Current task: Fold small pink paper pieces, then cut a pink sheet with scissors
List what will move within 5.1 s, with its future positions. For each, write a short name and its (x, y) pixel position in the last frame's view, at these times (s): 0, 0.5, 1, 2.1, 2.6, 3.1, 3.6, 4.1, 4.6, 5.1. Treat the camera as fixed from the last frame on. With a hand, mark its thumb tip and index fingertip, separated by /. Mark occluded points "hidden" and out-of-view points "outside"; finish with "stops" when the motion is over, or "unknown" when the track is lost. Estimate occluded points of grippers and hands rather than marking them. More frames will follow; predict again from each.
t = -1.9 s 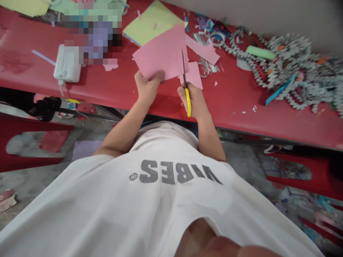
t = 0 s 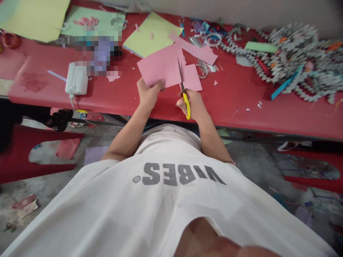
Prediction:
pink paper sheet: (162, 67) (163, 67) (164, 70) (165, 72) (165, 73) (161, 74) (150, 67) (148, 65) (156, 70) (157, 74)
yellow-handled scissors: (183, 91) hidden hidden hidden (185, 85) (184, 84) (205, 81) (201, 79) (187, 102) (184, 115)
left hand: (164, 77)/(156, 80) (166, 78)/(157, 79) (168, 81)/(159, 81) (167, 84)/(160, 82) (166, 85)/(161, 82) (163, 84)/(157, 80) (158, 71)/(149, 76) (155, 68)/(148, 76) (162, 79)/(154, 79) (160, 92)/(153, 87)

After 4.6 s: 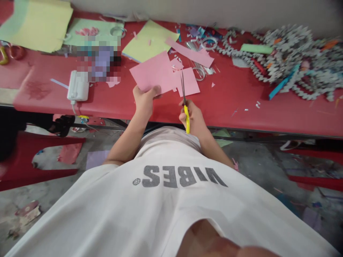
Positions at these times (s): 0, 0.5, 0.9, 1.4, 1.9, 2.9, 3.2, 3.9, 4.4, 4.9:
pink paper sheet: (153, 74) (154, 78) (157, 80) (156, 80) (156, 81) (157, 86) (157, 86) (157, 89) (157, 89) (157, 80)
yellow-handled scissors: (185, 104) (182, 117) (182, 116) (181, 115) (180, 117) (181, 115) (181, 114) (180, 112) (179, 105) (176, 94)
left hand: (160, 82)/(152, 83) (158, 95)/(151, 91) (160, 96)/(153, 96) (160, 96)/(152, 96) (160, 98)/(153, 97) (161, 103)/(153, 105) (163, 102)/(154, 103) (162, 105)/(156, 105) (163, 102)/(156, 100) (161, 91)/(158, 87)
right hand: (177, 112)/(179, 107) (174, 125)/(174, 119) (172, 123)/(174, 118) (173, 122)/(174, 118) (170, 136)/(172, 118) (176, 124)/(172, 117) (173, 120)/(172, 118) (176, 123)/(172, 115) (172, 111)/(171, 113) (167, 89)/(171, 103)

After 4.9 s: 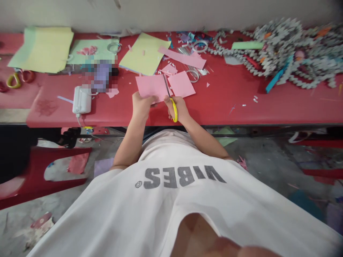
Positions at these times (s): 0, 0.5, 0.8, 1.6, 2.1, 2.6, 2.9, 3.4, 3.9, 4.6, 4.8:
pink paper sheet: (152, 88) (145, 92) (160, 104) (143, 89) (145, 91) (148, 94) (148, 93) (148, 94) (145, 93) (148, 95) (148, 95)
yellow-handled scissors: (171, 99) (196, 91) (186, 103) (175, 123) stops
left hand: (157, 97)/(154, 94) (150, 103)/(147, 99) (163, 115)/(160, 114) (147, 100)/(140, 106) (149, 103)/(141, 108) (153, 105)/(144, 109) (151, 106)/(143, 109) (151, 106)/(142, 109) (149, 105)/(140, 110) (149, 108)/(143, 111) (150, 107)/(143, 111)
right hand: (162, 95)/(168, 108) (180, 89)/(186, 93) (166, 115)/(177, 106) (171, 135)/(168, 126) (170, 133)/(168, 126) (169, 131)/(169, 126) (170, 132)/(169, 127) (169, 131)/(169, 127) (165, 128)/(170, 129) (166, 138)/(168, 125) (173, 135)/(168, 126)

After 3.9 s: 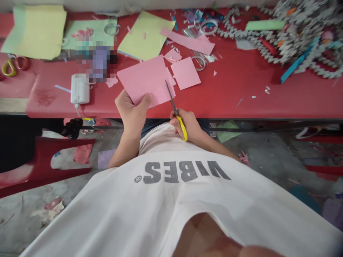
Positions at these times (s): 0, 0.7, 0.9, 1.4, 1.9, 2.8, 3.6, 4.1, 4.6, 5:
pink paper sheet: (145, 81) (148, 84) (148, 83) (152, 90) (151, 89) (152, 89) (153, 90) (149, 87) (152, 90) (162, 90)
yellow-handled scissors: (176, 114) (176, 114) (176, 114) (177, 112) (177, 112) (175, 105) (174, 104) (177, 98) (202, 91) (197, 95)
left hand: (149, 95)/(140, 100) (150, 98)/(143, 101) (151, 97)/(143, 101) (153, 103)/(147, 106) (154, 103)/(147, 106) (154, 101)/(149, 102) (155, 100)/(151, 100) (153, 94)/(148, 94) (155, 99)/(151, 100) (164, 99)/(157, 103)
right hand: (166, 120)/(172, 122) (167, 132)/(169, 117) (175, 128)/(169, 118) (173, 120)/(170, 118) (169, 119)/(172, 120) (169, 111)/(169, 113) (168, 105)/(168, 109) (175, 95)/(172, 109) (181, 94)/(190, 91) (173, 103)/(185, 96)

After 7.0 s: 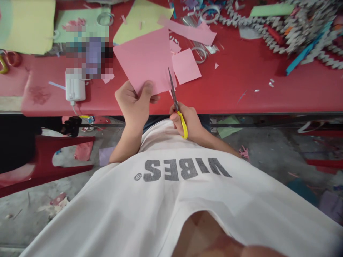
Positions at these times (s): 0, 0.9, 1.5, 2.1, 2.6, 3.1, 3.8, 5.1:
pink paper sheet: (147, 62) (152, 69) (155, 78) (155, 79) (157, 83) (155, 80) (150, 79) (137, 63)
yellow-handled scissors: (177, 111) (178, 109) (179, 107) (178, 106) (179, 103) (173, 95) (197, 80) (174, 113)
left hand: (148, 79)/(146, 91) (153, 84)/(149, 95) (158, 92)/(153, 103) (158, 91)/(154, 101) (159, 93)/(156, 103) (159, 87)/(155, 95) (154, 85)/(150, 94) (140, 79)/(141, 90)
right hand: (170, 117)/(172, 116) (171, 122)/(171, 115) (169, 115)/(172, 113) (171, 118)/(172, 113) (173, 113)/(168, 107) (167, 96)/(168, 105) (179, 81)/(187, 82) (168, 129)/(167, 115)

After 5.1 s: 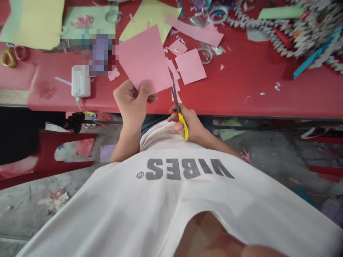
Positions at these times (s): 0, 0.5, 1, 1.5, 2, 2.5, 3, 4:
pink paper sheet: (145, 61) (149, 66) (149, 66) (149, 66) (149, 67) (149, 66) (152, 69) (158, 76)
left hand: (147, 77)/(147, 88) (152, 84)/(152, 93) (153, 84)/(152, 93) (153, 83)/(151, 94) (153, 83)/(152, 93) (152, 82)/(152, 92) (156, 84)/(155, 94) (162, 88)/(159, 98)
right hand: (172, 128)/(171, 114) (172, 125)/(170, 114) (172, 126)/(171, 114) (172, 122)/(172, 115) (169, 118)/(172, 116) (165, 114)/(173, 117) (167, 127)/(172, 115) (168, 112)/(174, 114)

